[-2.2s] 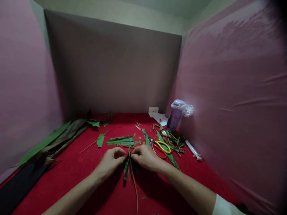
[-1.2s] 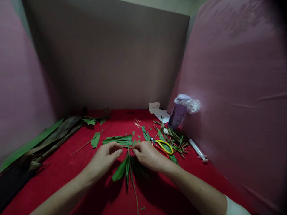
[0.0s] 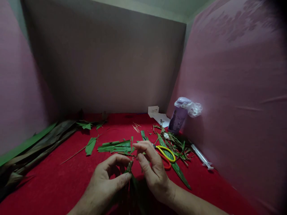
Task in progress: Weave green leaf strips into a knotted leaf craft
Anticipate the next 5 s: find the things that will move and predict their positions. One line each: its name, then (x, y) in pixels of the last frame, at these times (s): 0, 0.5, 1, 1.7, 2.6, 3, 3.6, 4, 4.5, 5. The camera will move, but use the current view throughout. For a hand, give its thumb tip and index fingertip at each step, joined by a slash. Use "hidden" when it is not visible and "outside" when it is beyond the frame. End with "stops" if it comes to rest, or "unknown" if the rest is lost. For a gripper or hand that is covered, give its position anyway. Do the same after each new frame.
knotted green leaf craft with stem: (131, 182) (130, 184) (126, 186) (126, 180) (126, 179) (127, 179) (127, 181) (128, 184) stops
left hand: (131, 175)/(130, 164) (129, 177)/(128, 169) (123, 179)/(129, 172) (127, 169)/(125, 162) (121, 167)/(124, 171) (122, 169)/(124, 172) (124, 168)/(124, 174) stops
right hand: (141, 156)/(135, 149) (147, 161)/(142, 158) (138, 183)/(135, 179) (125, 182)/(127, 164) (130, 175)/(127, 167) (131, 175)/(127, 167) (137, 167)/(136, 153) (136, 165)/(135, 169) (138, 164)/(138, 172) (137, 164)/(136, 169)

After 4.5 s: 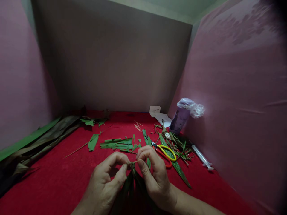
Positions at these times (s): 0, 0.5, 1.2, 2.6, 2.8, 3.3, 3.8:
knotted green leaf craft with stem: (133, 179) (132, 178) (132, 179) (133, 179) (131, 180) (133, 185) (136, 193)
left hand: (128, 164)/(128, 170) (129, 163)/(129, 170) (130, 163)/(130, 168) (130, 164)/(129, 171) (128, 164)/(127, 175) (133, 166)/(133, 171) (138, 169)/(137, 174)
right hand: (142, 160)/(141, 168) (140, 160)/(139, 165) (136, 166)/(134, 169) (138, 165)/(137, 170) (138, 165)/(136, 167) (141, 158)/(137, 160) (137, 155)/(136, 161)

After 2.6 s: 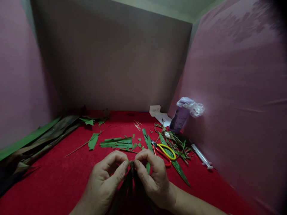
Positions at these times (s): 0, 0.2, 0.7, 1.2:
knotted green leaf craft with stem: (132, 177) (130, 178) (132, 183) (135, 191)
left hand: (129, 162)/(128, 170) (127, 163)/(126, 173) (132, 165)/(132, 169) (137, 167)/(136, 173)
right hand: (138, 163)/(136, 168) (138, 163)/(135, 166) (140, 157)/(137, 159) (136, 154)/(136, 159)

